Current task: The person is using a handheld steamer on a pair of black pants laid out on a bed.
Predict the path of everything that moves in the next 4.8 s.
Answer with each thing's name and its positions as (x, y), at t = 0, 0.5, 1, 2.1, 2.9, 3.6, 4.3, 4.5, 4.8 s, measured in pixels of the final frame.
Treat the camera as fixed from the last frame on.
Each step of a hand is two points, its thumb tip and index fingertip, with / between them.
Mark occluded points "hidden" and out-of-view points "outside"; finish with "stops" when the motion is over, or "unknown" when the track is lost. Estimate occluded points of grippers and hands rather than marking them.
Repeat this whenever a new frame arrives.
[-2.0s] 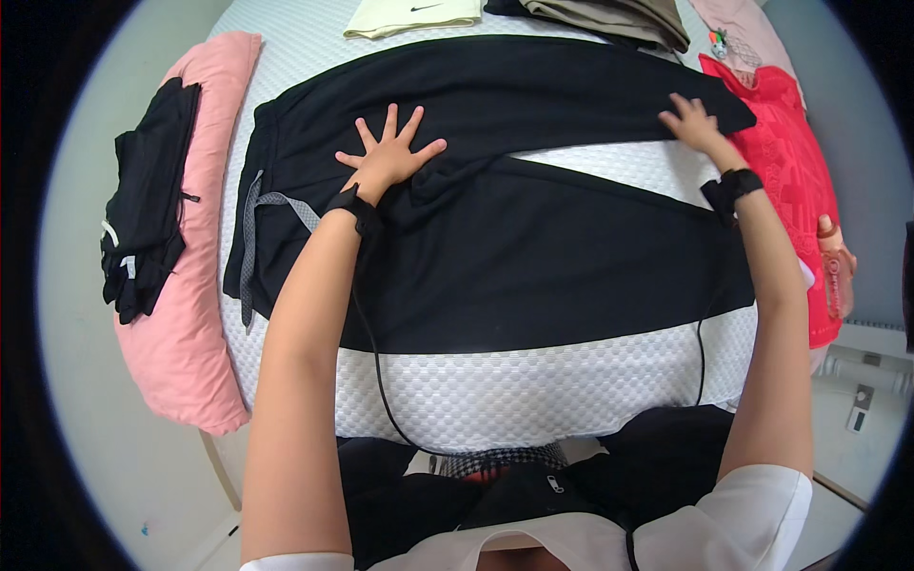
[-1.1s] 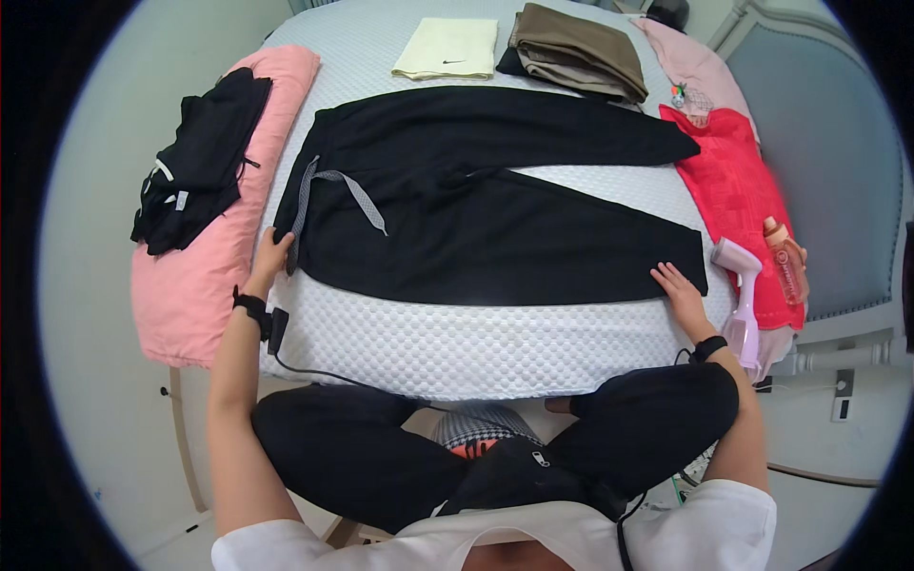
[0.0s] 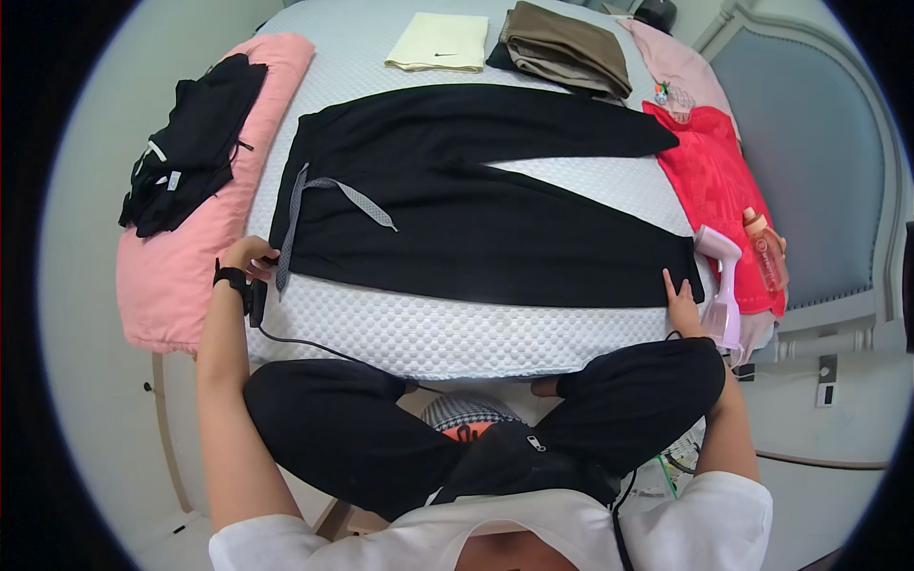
pink handheld steamer: (725, 285) (725, 285) (725, 285) (725, 285) (725, 285) (725, 285) (718, 279) (729, 287) (703, 289)
left hand: (276, 254)/(269, 266) (275, 256)/(269, 266) (267, 228)/(261, 220) (460, 190)/(455, 161) (484, 295)/(470, 261) (411, 247)/(394, 218) (509, 281)/(509, 245) (527, 319)/(535, 314) (309, 203)/(292, 186)
right hand: (676, 299)/(666, 269) (676, 303)/(667, 273) (675, 307)/(665, 271) (660, 273)/(675, 259) (667, 269)/(681, 257) unknown

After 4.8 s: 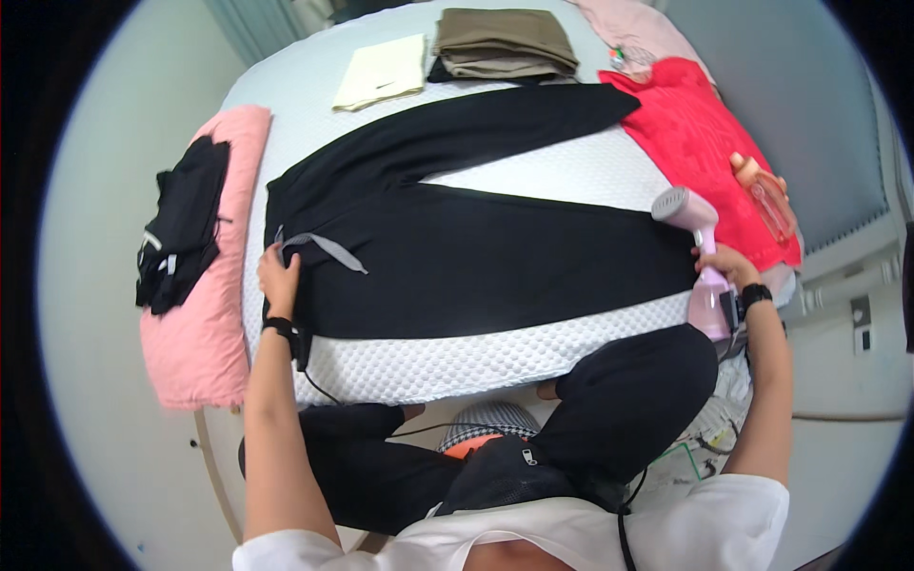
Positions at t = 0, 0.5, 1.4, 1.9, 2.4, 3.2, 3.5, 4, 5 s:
pink handheld steamer: (707, 257) (730, 221) (619, 144) (452, 188) (380, 245) (363, 253) stops
black drawstring pants: (400, 217) (422, 216) (432, 219) (422, 221) (407, 192) (414, 204) (414, 205) (413, 206) (402, 210)
left hand: (295, 257)/(277, 244) (322, 295)/(292, 297) (312, 277)/(302, 271) (320, 306)/(309, 314) (323, 326)/(313, 328) (325, 342)/(311, 338) (324, 347)/(310, 346) (320, 350)/(311, 347) (321, 332)/(310, 331)
right hand: (698, 266)/(693, 253) (728, 240)/(738, 225) (588, 118)/(609, 132) (446, 187)/(463, 167) (376, 259)/(367, 238) (351, 267)/(337, 244) stops

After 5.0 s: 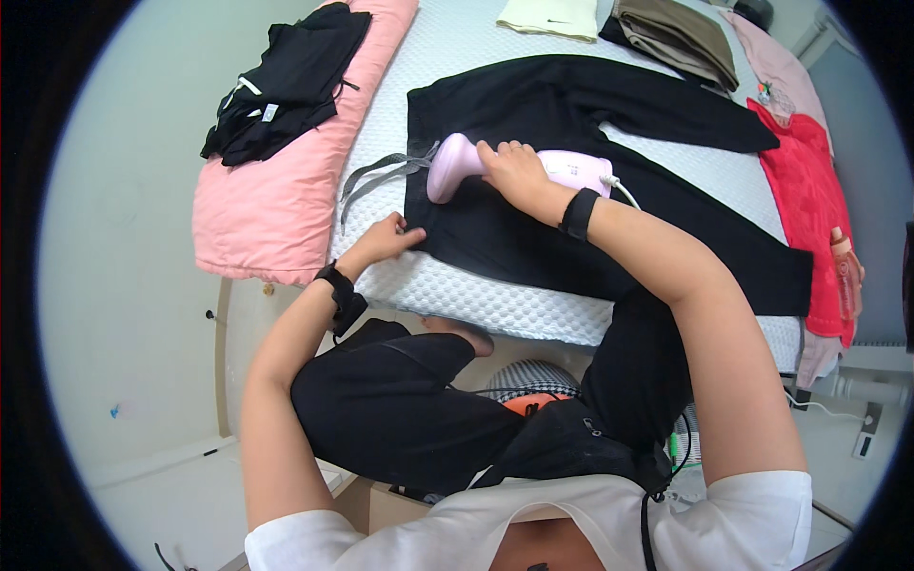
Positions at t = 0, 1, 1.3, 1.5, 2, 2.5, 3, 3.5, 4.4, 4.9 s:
pink handheld steamer: (514, 168) (552, 142) (611, 138) (591, 141) (650, 155) (619, 152) (660, 163) (540, 163) (523, 184) (533, 180)
black drawstring pants: (564, 141) (550, 182) (571, 173) (571, 173) (571, 173) (571, 173) (571, 173) (572, 131) (561, 145) (568, 142)
left hand: (418, 235)/(401, 231) (425, 219)/(404, 229) (418, 218)/(407, 204) (443, 206)/(446, 174) (456, 211)/(449, 176) (451, 210)/(450, 176) (449, 211)/(448, 175) (417, 227)/(409, 229) (405, 250)/(399, 248) (389, 211)/(384, 197)
right hand: (488, 176)/(484, 146) (527, 159)/(513, 131) (584, 151)/(577, 129) (569, 155)/(555, 126) (625, 166)/(622, 145) (595, 159)/(592, 137) (639, 172)/(629, 142) (507, 183)/(500, 156) (491, 202)/(486, 177) (503, 197)/(497, 169)

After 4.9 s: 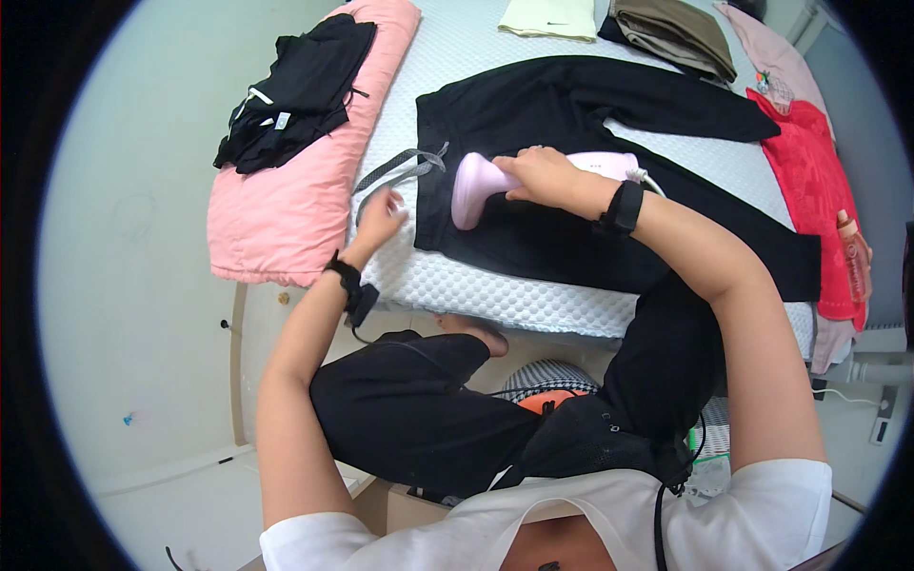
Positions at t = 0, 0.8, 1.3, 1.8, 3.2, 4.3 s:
pink handheld steamer: (540, 177) (561, 152) (511, 130) (506, 172) (479, 198) (486, 168)
black drawstring pants: (571, 138) (565, 117) (542, 168) (553, 137) (549, 154) (551, 139)
left hand: (401, 215)/(396, 201) (413, 285)/(404, 289) (409, 275)/(419, 295) (419, 282)/(431, 299) (362, 294)/(364, 297) (389, 273)/(389, 266)
right hand: (512, 195)/(504, 168) (539, 171)/(523, 146) (485, 150)/(471, 124) (479, 183)/(479, 160) (455, 209)/(446, 175) (462, 177)/(460, 148)

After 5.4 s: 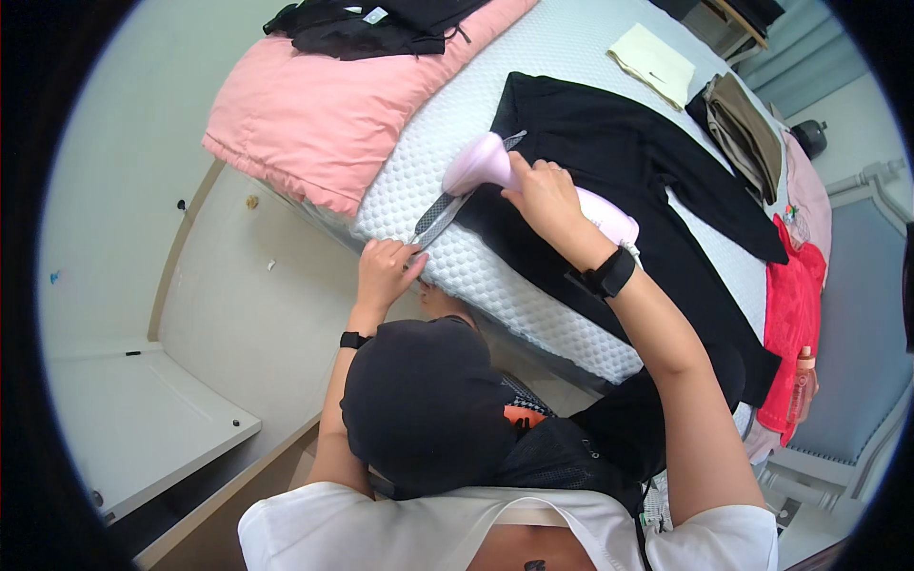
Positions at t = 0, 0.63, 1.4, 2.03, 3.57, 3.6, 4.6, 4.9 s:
pink handheld steamer: (537, 187) (595, 166) (618, 232) (580, 238) (588, 248) (588, 248) (629, 276) (624, 278)
black drawstring pants: (628, 193) (651, 178) (643, 198) stops
left hand: (423, 256)/(416, 252) (405, 228)/(397, 221) (455, 216)/(446, 213) (434, 220)/(434, 217) (591, 431)/(669, 438) (561, 310)/(619, 275) (526, 359)/(514, 347) (460, 293)/(445, 301)
right hand: (510, 193)/(516, 160) (569, 175)/(576, 137) (580, 231)/(587, 204) (550, 238)/(559, 204) (586, 262)/(571, 217) (586, 263)/(570, 217) (627, 291)/(608, 250) (619, 291)/(599, 254)

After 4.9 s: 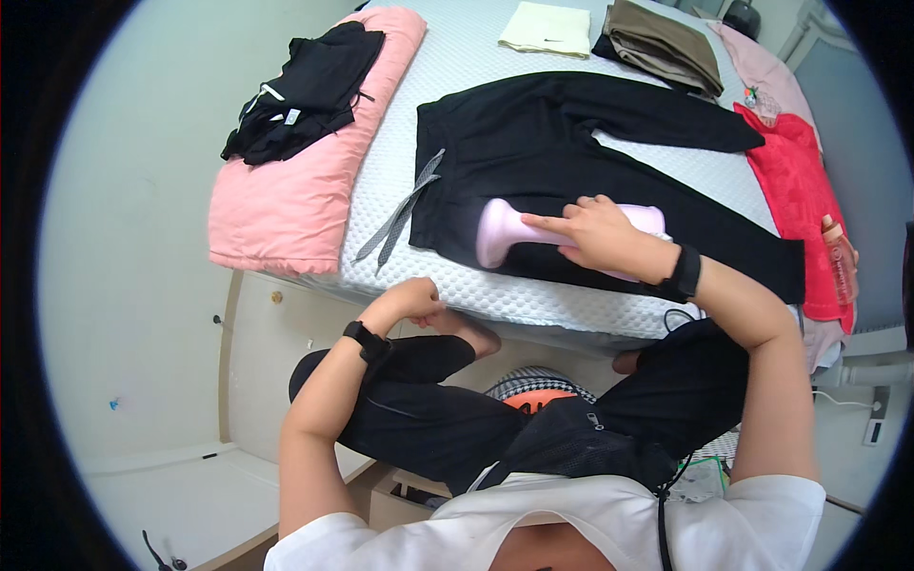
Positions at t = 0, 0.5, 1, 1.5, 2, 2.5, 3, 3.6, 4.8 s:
pink handheld steamer: (567, 230) (585, 240) (602, 252) (527, 233) (502, 239) (502, 241) (553, 217) (576, 240) (587, 207)
left hand: (443, 304)/(434, 316) (478, 314)/(480, 295) (467, 308)/(458, 307) (468, 328)/(459, 323) (473, 329)/(465, 321) (473, 332)/(465, 323) (477, 324)/(469, 319) (429, 253)/(416, 236) (420, 246)/(409, 247)
right hand: (570, 245)/(530, 219) (590, 254)/(552, 226) (604, 268)/(565, 239) (522, 247)/(486, 221) (493, 250)/(461, 227) (495, 251)/(462, 227) (555, 230)/(511, 205) (588, 256)/(550, 223) (601, 220)/(564, 187)

